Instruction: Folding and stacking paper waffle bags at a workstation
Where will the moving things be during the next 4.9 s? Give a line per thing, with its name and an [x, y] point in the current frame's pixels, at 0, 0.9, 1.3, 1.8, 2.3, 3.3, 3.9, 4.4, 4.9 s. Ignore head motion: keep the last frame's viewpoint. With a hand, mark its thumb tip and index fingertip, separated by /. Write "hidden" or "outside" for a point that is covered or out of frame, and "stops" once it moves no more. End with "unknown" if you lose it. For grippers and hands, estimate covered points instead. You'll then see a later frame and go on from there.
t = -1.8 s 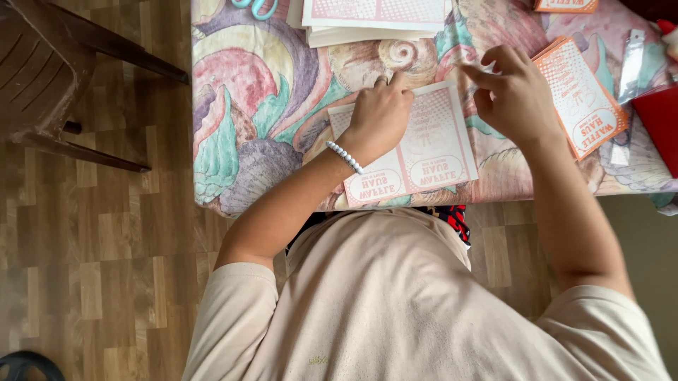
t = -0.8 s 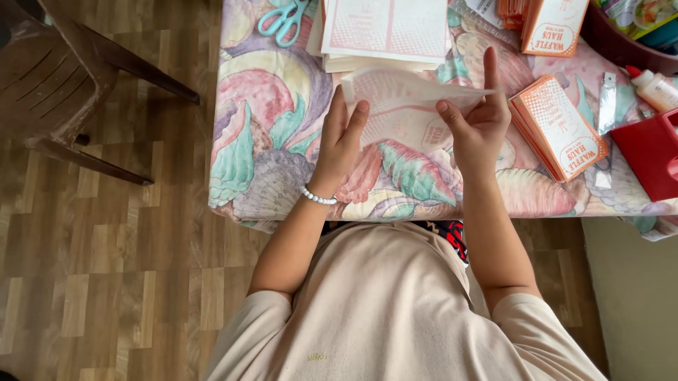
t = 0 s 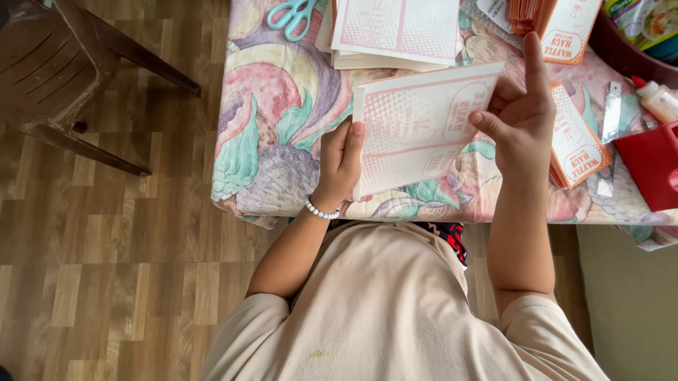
orange and white printed waffle bag paper: [416, 129] [425, 169] [404, 157] [393, 146] [400, 151] [402, 150] [401, 155] [415, 170] [410, 163]
left hand: [359, 127]/[355, 150] [371, 150]/[373, 170] [347, 125]/[344, 114] [343, 106]/[344, 103] [338, 106]/[340, 101] [342, 113]/[343, 104] [340, 113]/[341, 106] [361, 115]/[361, 112] [359, 106]/[369, 105]
right hand: [475, 117]/[535, 39] [411, 125]/[415, 81] [366, 98]/[366, 97] [430, 62]/[440, 24] [455, 104]/[463, 97] [472, 105]/[473, 95] [475, 120]/[482, 108] [475, 118]/[478, 113] [419, 107]/[424, 82]

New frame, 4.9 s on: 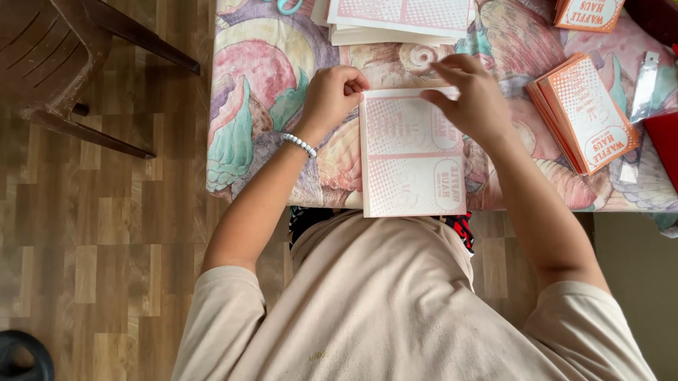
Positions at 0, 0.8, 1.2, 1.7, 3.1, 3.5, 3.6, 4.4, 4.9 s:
left hand: [359, 91]/[369, 91] [358, 89]/[372, 84] [367, 96]/[364, 97] [357, 90]/[348, 108] [358, 114]/[380, 75] [363, 114]/[379, 89] [365, 115]/[379, 92] [384, 112]/[381, 116] [383, 111]/[396, 90]
right hand: [424, 92]/[430, 64] [387, 89]/[390, 85] [397, 94]/[393, 93] [403, 88]/[409, 107] [394, 100]/[382, 95] [414, 92]/[421, 103] [415, 93]/[420, 104] [432, 94]/[426, 94] [430, 93]/[433, 102]

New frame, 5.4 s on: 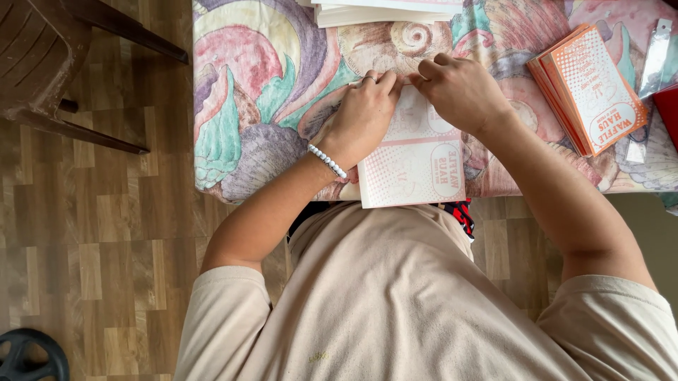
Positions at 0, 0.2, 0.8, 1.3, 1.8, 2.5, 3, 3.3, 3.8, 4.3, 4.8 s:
orange and white printed waffle bag paper: [411, 141] [411, 141] [410, 141] [411, 141] [409, 141] [427, 132] [460, 125] [462, 129] [438, 180] [427, 158] [444, 159]
left hand: [381, 101]/[400, 79] [386, 106]/[400, 78] [391, 101]/[409, 68] [386, 99]/[405, 80] [385, 92]/[400, 86] [418, 106]/[389, 30] [375, 132]/[375, 115] [378, 136]/[377, 124] [370, 137]/[368, 145] [424, 134]/[427, 67] [396, 136]/[396, 126]
right hand: [417, 81]/[418, 82] [429, 81]/[439, 87] [435, 81]/[419, 69] [433, 78]/[438, 88] [485, 72]/[469, 68] [441, 127]/[455, 114] [469, 121]/[493, 117] [475, 128]/[504, 117] [516, 161]/[510, 159] [430, 154]/[450, 59] [441, 138]/[478, 64]

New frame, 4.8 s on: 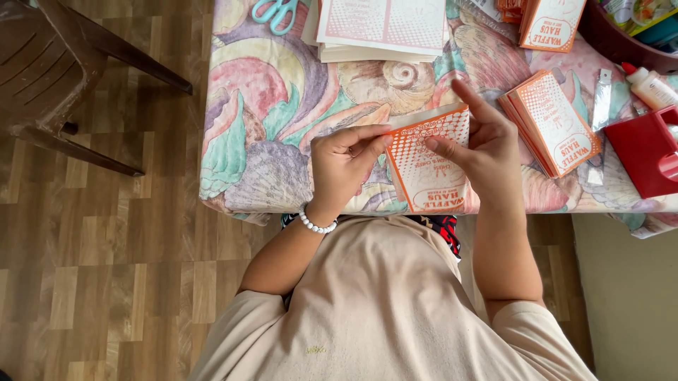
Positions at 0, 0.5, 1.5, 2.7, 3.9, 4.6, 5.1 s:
orange and white printed waffle bag paper: [430, 161] [419, 167] [405, 191] [408, 148] [380, 129] stops
left hand: [388, 139]/[388, 129] [399, 161]/[396, 139] [385, 156]/[381, 147] [365, 116]/[367, 114] [351, 162]/[360, 139] stops
right hand: [427, 144]/[456, 83] [431, 155]/[446, 139] [432, 169]/[448, 160] [398, 139]/[430, 136] [386, 157]/[382, 157] [388, 153]/[389, 156] [390, 154]/[389, 158]

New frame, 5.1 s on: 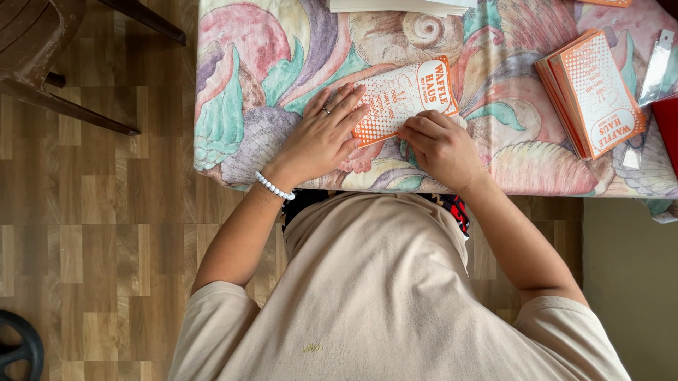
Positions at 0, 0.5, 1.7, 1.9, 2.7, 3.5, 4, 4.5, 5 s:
left hand: [360, 140]/[370, 107] [359, 148]/[366, 107] [360, 143]/[355, 107] [362, 139]/[353, 104] [330, 99]/[327, 74] [366, 135]/[357, 99] [366, 137]/[357, 99] [367, 138]/[358, 100] [360, 135]/[365, 80]
right hand: [405, 130]/[404, 135] [411, 131]/[405, 138] [371, 107]/[365, 81] [368, 114]/[367, 76] [368, 126]/[369, 89] [385, 91]/[379, 72] [411, 126]/[411, 110] [385, 117]/[377, 86] [419, 71]/[432, 28]

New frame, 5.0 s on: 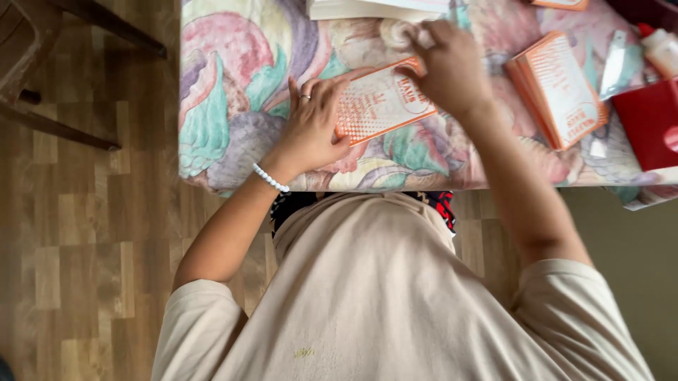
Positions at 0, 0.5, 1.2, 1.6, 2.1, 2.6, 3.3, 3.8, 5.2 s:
orange and white printed waffle bag paper: [381, 102] [499, 68] [557, 92] stops
orange and white printed waffle bag paper: [413, 3] [413, 3] [413, 3] outside outside outside outside outside [397, 63]
left hand: [344, 136]/[346, 82] [351, 127]/[318, 62] [292, 8]/outside outside outside outside outside outside [343, 55]/[350, 63]
right hand: [397, 73]/[407, 31] [549, 58]/[544, 50] [375, 14]/outside outside outside outside outside outside [424, 84]/[486, 43]

